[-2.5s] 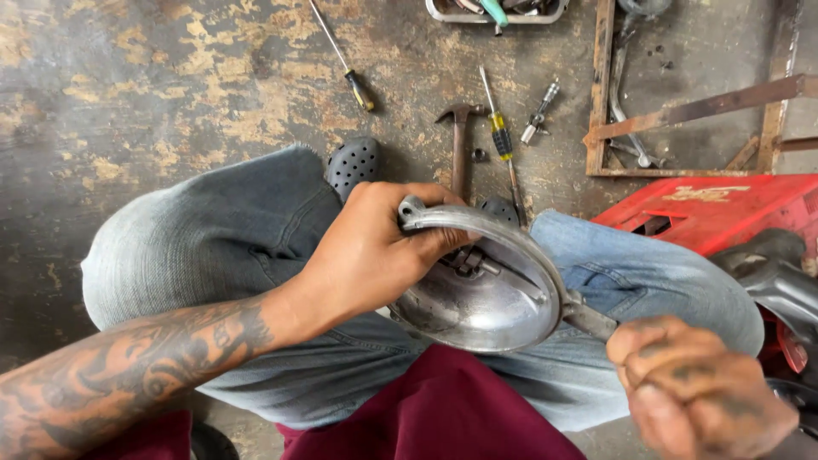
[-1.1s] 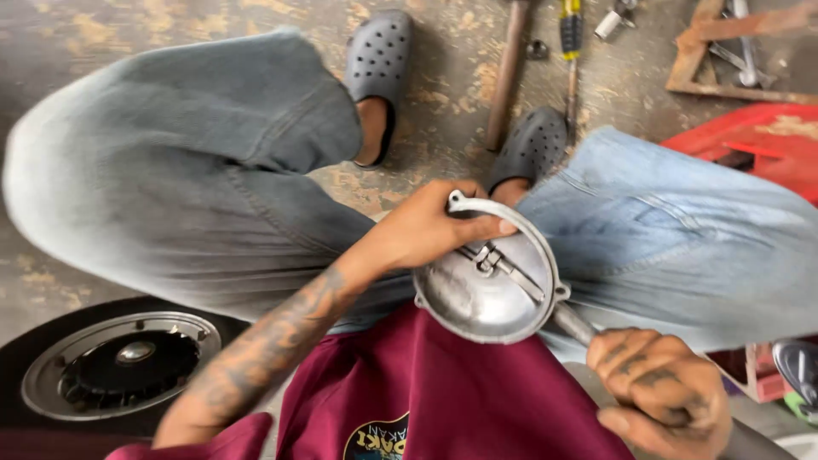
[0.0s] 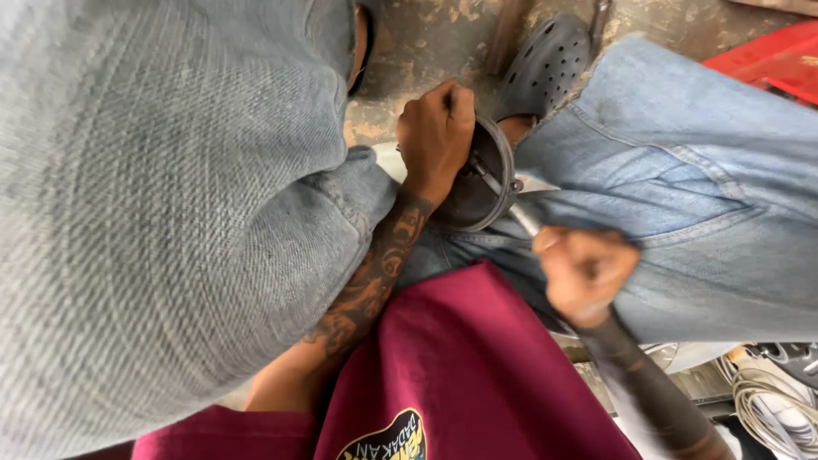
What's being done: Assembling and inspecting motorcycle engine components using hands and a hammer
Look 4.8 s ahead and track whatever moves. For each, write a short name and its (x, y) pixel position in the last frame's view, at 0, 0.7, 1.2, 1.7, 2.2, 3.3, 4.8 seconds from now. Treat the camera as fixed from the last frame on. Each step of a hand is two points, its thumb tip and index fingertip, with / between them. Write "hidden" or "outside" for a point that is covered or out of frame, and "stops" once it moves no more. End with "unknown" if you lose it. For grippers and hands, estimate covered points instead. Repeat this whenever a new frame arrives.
left hand: (462, 91)/(464, 107) (438, 97)/(440, 106) (453, 103)/(453, 110) (469, 93)/(468, 106) (557, 85)/(556, 116) (504, 72)/(528, 63) (477, 16)/(516, 24)
right hand: (545, 245)/(579, 279) (519, 257)/(548, 294) (491, 298)/(507, 310) (507, 282)/(525, 310) outside/(816, 237) unknown

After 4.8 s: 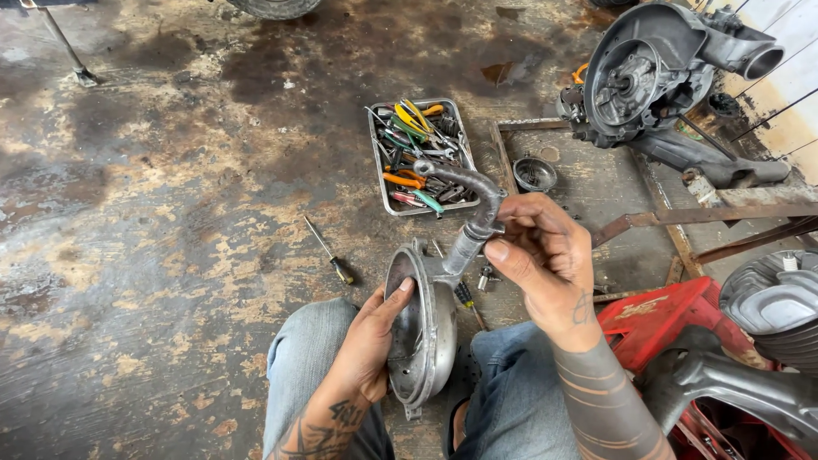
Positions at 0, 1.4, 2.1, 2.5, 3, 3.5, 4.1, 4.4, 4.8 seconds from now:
left hand: (404, 286)/(422, 283) (397, 293)/(411, 283) (395, 294)/(410, 286) (392, 293)/(409, 288) (394, 295)/(409, 284) (383, 303)/(394, 276) (393, 310)/(374, 274) (388, 302)/(357, 273) (370, 299)/(345, 264)
right hand: (490, 251)/(494, 214) (543, 265)/(534, 239) (539, 272)/(526, 236) (529, 276)/(518, 237) (528, 272)/(521, 226) (520, 234)/(509, 208) (510, 198)/(494, 183) (505, 196)/(490, 178) (506, 192)/(489, 172)

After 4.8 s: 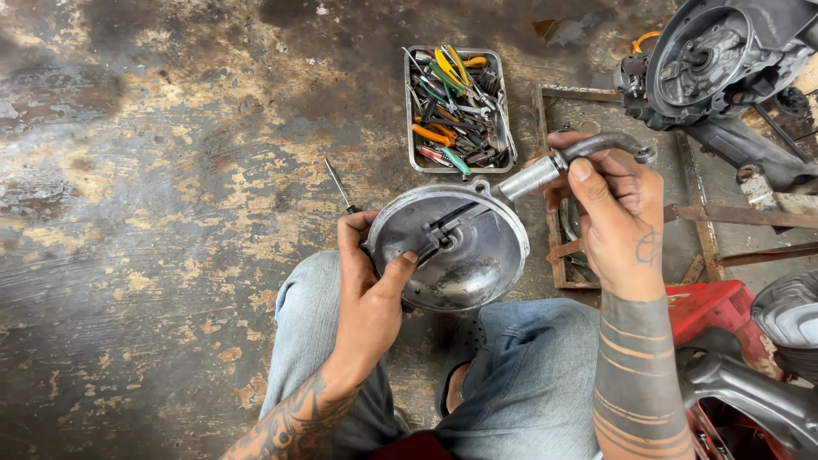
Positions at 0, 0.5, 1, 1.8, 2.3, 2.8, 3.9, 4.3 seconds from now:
left hand: (406, 259)/(385, 218) (432, 227)/(437, 194) (445, 212)/(453, 193) (424, 237)/(432, 221) (422, 199)/(432, 195) (423, 198)/(435, 193) (431, 237)/(440, 208) (444, 237)/(439, 213)
right hand: (576, 167)/(558, 143) (640, 142)/(615, 113) (556, 157)/(548, 137) (476, 196)/(476, 188) (550, 184)/(545, 187) unknown

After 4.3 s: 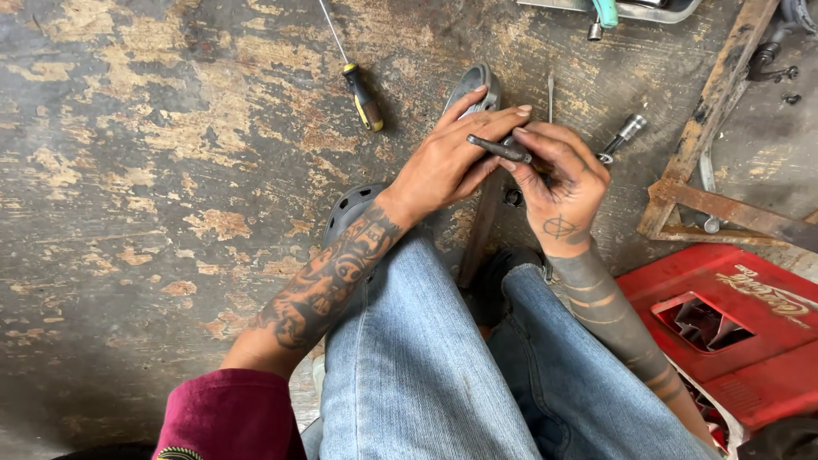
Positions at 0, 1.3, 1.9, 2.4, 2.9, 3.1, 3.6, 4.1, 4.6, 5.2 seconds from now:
rusty claw hammer with wooden handle: (487, 207) (524, 173) (571, 111) (565, 122) (532, 133) (533, 136) (655, 186) (606, 183) (601, 186) (614, 214)
left hand: (510, 161)/(521, 115) (492, 137)/(497, 110) (507, 135)/(508, 105) (510, 146)/(523, 119) (510, 151)/(520, 124) (511, 150)/(517, 124) (512, 144)/(520, 115) (512, 147)/(516, 110) (509, 145)/(514, 109) (511, 149)/(520, 119)
right hand: (501, 161)/(517, 133) (519, 200)/(527, 178) (517, 151)/(548, 102) (522, 160)/(545, 119) (526, 163)/(533, 116) (518, 170)/(526, 117) (613, 212)/(627, 183) (577, 216)/(581, 177) (569, 220)/(570, 194) (582, 247)/(592, 197)

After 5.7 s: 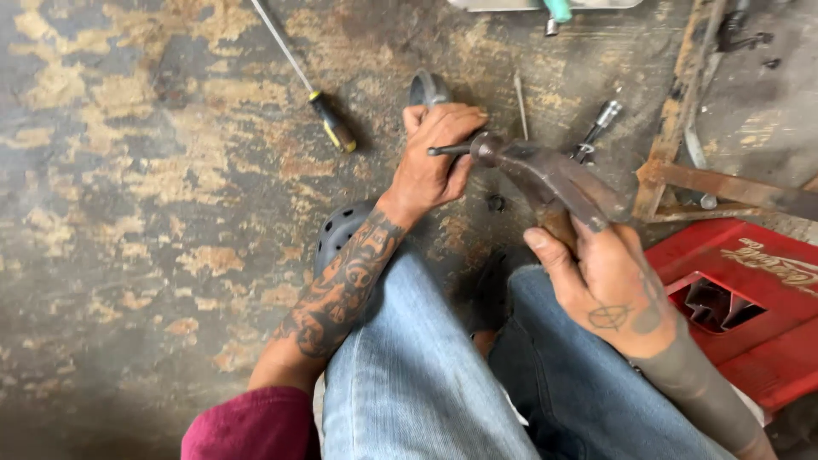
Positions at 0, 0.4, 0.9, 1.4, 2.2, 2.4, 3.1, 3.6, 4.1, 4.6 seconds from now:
rusty claw hammer with wooden handle: (552, 194) (557, 190) (601, 194) (557, 188) (600, 189) (552, 187) (547, 197) (613, 189) (551, 188) (608, 188)
left hand: (479, 150)/(486, 112) (479, 147)/(484, 116) (481, 139)/(486, 114) (484, 152)/(496, 121) (489, 137)/(500, 125) (483, 136)/(498, 127) (487, 147)/(504, 124) (481, 136)/(497, 127) (489, 141)/(502, 127) (482, 139)/(496, 124)
right hand: (540, 232)/(540, 183) (540, 229)/(537, 179) (559, 231)/(563, 187) (535, 223)/(528, 165) (561, 234)/(563, 182) (535, 226)/(535, 179) (532, 233)/(534, 174) (553, 237)/(568, 234) (529, 229)/(527, 177) (554, 224)/(559, 202)

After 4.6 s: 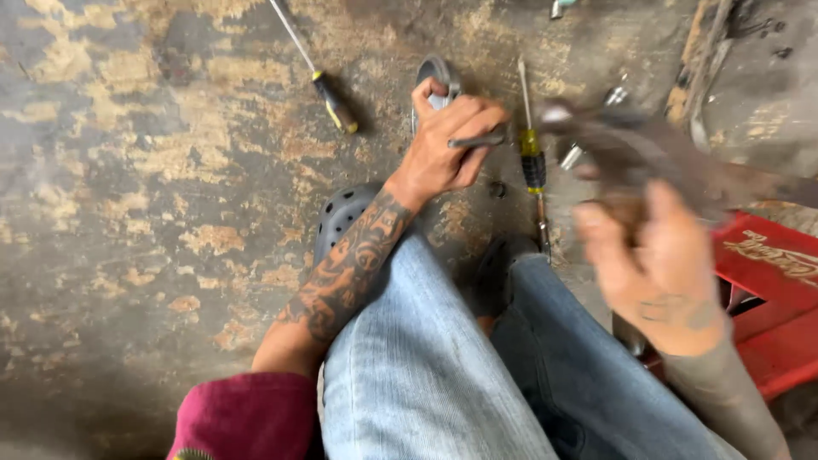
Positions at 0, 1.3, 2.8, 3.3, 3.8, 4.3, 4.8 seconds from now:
rusty claw hammer with wooden handle: (624, 179) (486, 189) (458, 186) stops
left hand: (499, 129)/(514, 115) (500, 130)/(510, 114) (489, 155)/(458, 97) (454, 161)/(452, 149) (486, 274)/(484, 241) (489, 337)/(491, 296) (489, 349)/(483, 317)
right hand: (569, 211)/(575, 190) (483, 196)/(493, 188) (513, 104)/(514, 82) (578, 97)/(589, 72) (738, 160)/(724, 110) (642, 301)/(746, 234) (737, 312)/(784, 202)

